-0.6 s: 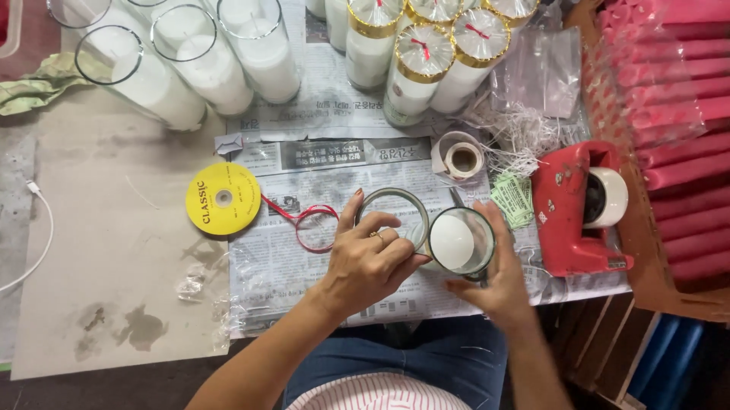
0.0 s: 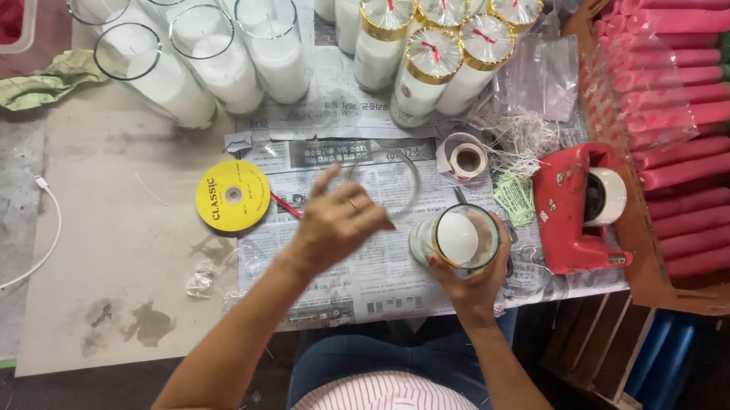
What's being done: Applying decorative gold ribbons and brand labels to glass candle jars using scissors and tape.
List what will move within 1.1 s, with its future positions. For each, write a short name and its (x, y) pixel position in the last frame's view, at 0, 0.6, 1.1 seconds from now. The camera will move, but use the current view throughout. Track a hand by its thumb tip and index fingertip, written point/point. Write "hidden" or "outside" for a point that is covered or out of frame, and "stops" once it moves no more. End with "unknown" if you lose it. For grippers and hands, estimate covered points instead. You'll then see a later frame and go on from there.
thin roll of gold tape: (383, 184) (426, 170) (429, 178)
left hand: (398, 217)/(377, 219) (432, 208)/(417, 196) (432, 209)/(423, 202)
right hand: (422, 256)/(491, 214) (437, 281)/(474, 209) (434, 274)/(489, 223)

